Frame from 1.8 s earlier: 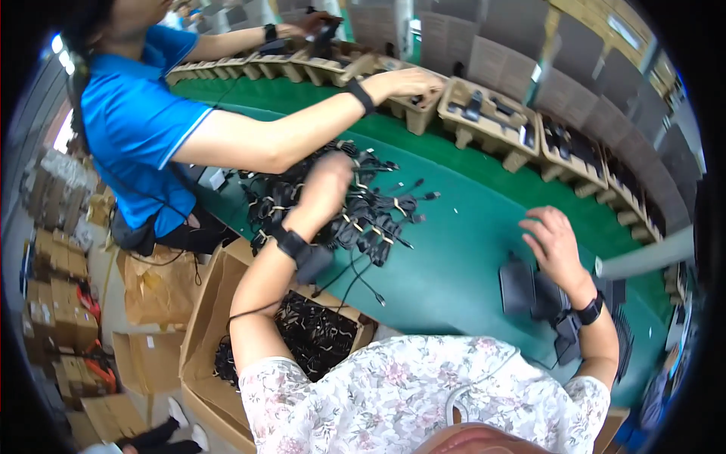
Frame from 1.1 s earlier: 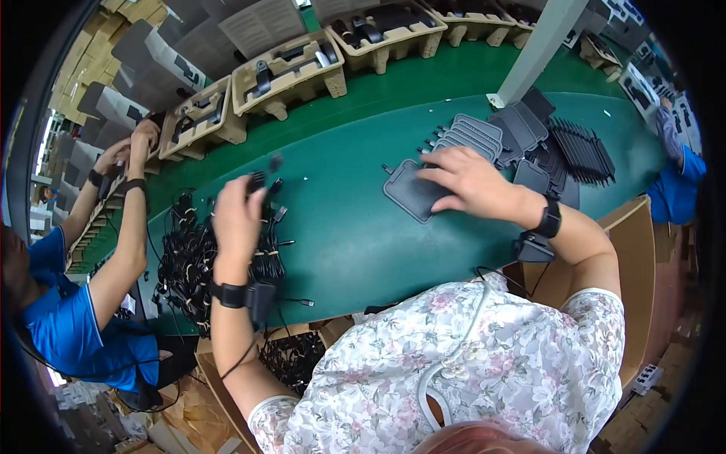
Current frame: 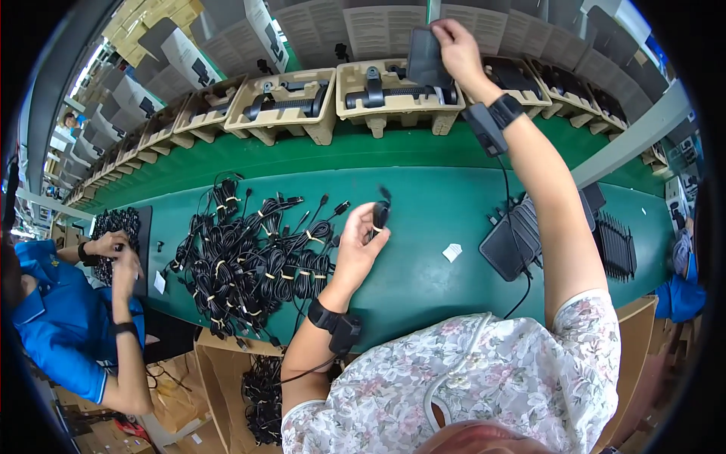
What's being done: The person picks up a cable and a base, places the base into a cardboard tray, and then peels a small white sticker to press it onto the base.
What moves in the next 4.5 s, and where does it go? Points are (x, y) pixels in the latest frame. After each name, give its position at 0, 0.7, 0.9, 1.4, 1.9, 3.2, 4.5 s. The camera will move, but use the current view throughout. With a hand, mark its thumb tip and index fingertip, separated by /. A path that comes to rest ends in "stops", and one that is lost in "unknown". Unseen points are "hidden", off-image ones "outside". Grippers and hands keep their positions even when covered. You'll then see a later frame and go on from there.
dark gray rectangular base: (428, 57) (418, 78) stops
dark gray rectangular base: (503, 250) (503, 250) (503, 250) (503, 250) (503, 250) (503, 250) (488, 226)
coiled black USB cable: (379, 216) (381, 232) (396, 171) (390, 252) (411, 74) hidden (459, 96)
left hand: (386, 228)/(373, 208) (391, 230)/(381, 206) (383, 216)/(389, 205) (387, 229)/(401, 242) (382, 225)/(389, 220) (393, 236)/(396, 229) (367, 223)/(372, 219)
right hand: (433, 30)/(430, 27) (395, 231)/(374, 204) (399, 189)/(394, 165) (400, 259)/(372, 233) (412, 89)/(415, 77) (391, 96)/(392, 93) (479, 245)/(490, 208)

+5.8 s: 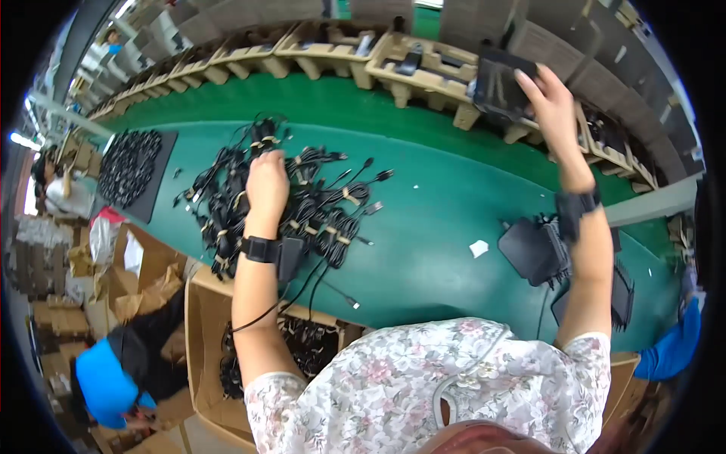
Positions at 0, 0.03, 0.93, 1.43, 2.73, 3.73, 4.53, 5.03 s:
dark gray rectangular base: (503, 83) (498, 71) (462, 77) stops
coiled black USB cable: hidden hidden (306, 169) (387, 131) (416, 226) (450, 57) hidden hidden
left hand: (285, 158)/(286, 154) (285, 159)/(286, 156) (315, 173)/(307, 164) (370, 179)/(370, 169) (435, 198)/(433, 205) (417, 210)/(416, 195) (424, 221)/(422, 203) (418, 221)/(418, 205)
right hand: (519, 77)/(517, 73) (513, 66)/(512, 64) (396, 130)/(389, 101) (400, 144)/(386, 116) (445, 210)/(438, 196) (464, 55)/(473, 55) (441, 65)/(442, 57) (437, 76)/(444, 77)

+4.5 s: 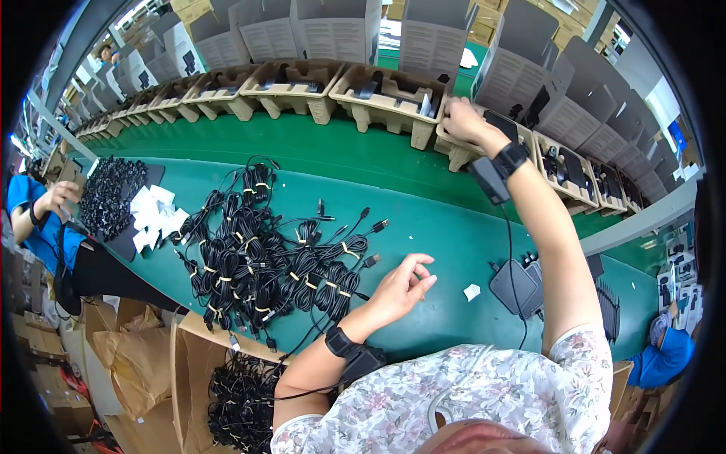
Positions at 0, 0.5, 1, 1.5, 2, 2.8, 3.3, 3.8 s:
dark gray rectangular base: (513, 286) (513, 286) (513, 286) (489, 268) (463, 252) (465, 265) (469, 268) (480, 92)
coiled black USB cable: hidden hidden hidden (357, 241) (370, 248) (360, 246) (386, 272) (405, 225)
left hand: (431, 281)/(428, 261) (424, 280)/(424, 264) (322, 227)/(311, 218) (343, 235)/(342, 218) (369, 262)/(362, 235) (350, 254)/(347, 238) (376, 279)/(374, 261) (408, 239)/(401, 227)
right hand: (447, 114)/(448, 106) (444, 126)/(450, 127) (507, 177)/(507, 161) (495, 293)/(502, 250) (482, 278)/(479, 254) (478, 271)/(477, 244) (494, 274)/(483, 265) (495, 75)/(492, 67)

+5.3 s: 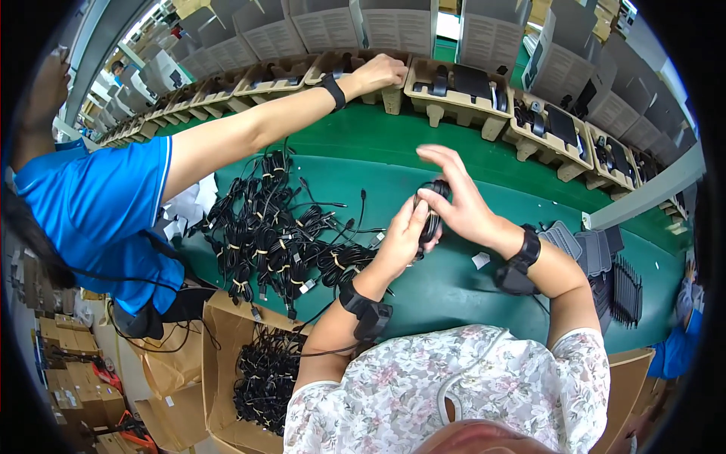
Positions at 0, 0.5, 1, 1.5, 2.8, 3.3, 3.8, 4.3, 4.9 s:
coiled black USB cable: (431, 210) (430, 198) (443, 67) hidden hidden (457, 83) (468, 94) hidden hidden
left hand: (419, 202)/(435, 201) (419, 214)/(420, 201) (417, 220)/(407, 200) (428, 222)/(418, 201) (406, 215)/(406, 199) (398, 208)/(399, 197) (418, 228)/(419, 214) (445, 234)/(443, 220) (361, 271)/(359, 259)
right hand: (423, 189)/(413, 164) (447, 199)/(438, 179) (445, 66)/(446, 58) (445, 72)/(446, 62) (429, 91)/(435, 92) (432, 86)/(434, 85) (473, 89)/(472, 78) (503, 85)/(501, 85) (499, 79)/(501, 84)

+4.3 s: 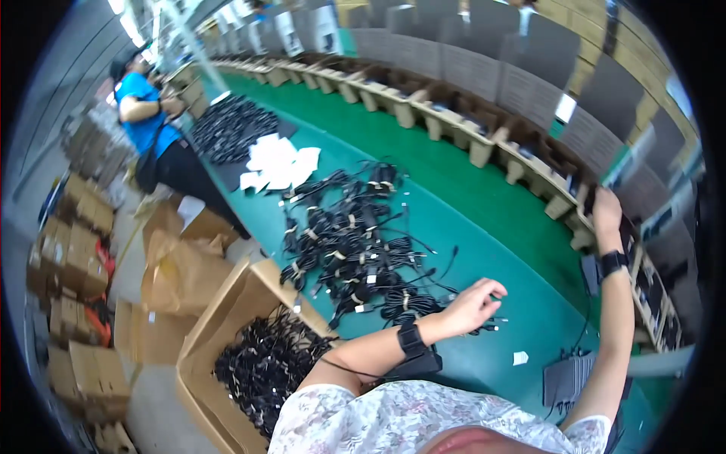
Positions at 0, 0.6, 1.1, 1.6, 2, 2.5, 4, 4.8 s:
dark gray rectangular base: (561, 382) (561, 382) (561, 382) (561, 382) (561, 382) (561, 382) (584, 246) (566, 172)
coiled black USB cable: hidden hidden hidden hidden hidden hidden (460, 299) (467, 313)
left hand: (493, 302)/(498, 290) (412, 300)/(417, 289) (339, 283)/(342, 273) (347, 289)/(350, 281) (347, 283)/(347, 271) (338, 249)/(325, 236) (457, 303)/(457, 292) (464, 322)/(463, 306)
right hand: (596, 193)/(594, 192) (594, 184)/(593, 190) (597, 178)/(594, 183) (612, 191)/(610, 190) (607, 199)/(607, 206) (604, 213)/(608, 201) (586, 252)/(590, 238) (578, 176)/(585, 182)

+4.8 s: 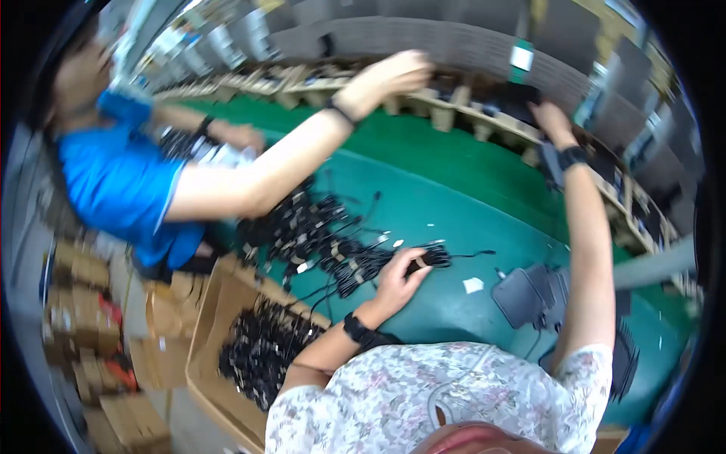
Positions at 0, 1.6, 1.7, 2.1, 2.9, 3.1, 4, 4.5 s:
dark gray rectangular base: (514, 102) (559, 124) (559, 124) (559, 124) (559, 124) (559, 124) hidden hidden
dark gray rectangular base: (517, 297) (517, 297) (517, 297) (517, 297) (517, 297) (517, 297) (518, 289) (503, 266)
coiled black USB cable: (429, 258) (485, 228) (493, 215) (534, 93) (526, 111) hidden hidden hidden
left hand: (428, 267)/(424, 251) (460, 253)/(456, 222) (455, 247)/(447, 215) (439, 248)/(435, 218) (438, 256)/(439, 230) (436, 259)/(437, 234) (442, 278)/(452, 271) (408, 249)/(404, 230)
right hand: (529, 104)/(541, 110) (489, 238)/(491, 218) (494, 227)/(496, 206) (533, 96)/(539, 90) (519, 115)/(527, 110) (520, 120)/(527, 114) (518, 312)/(536, 278) (522, 282)/(519, 262)

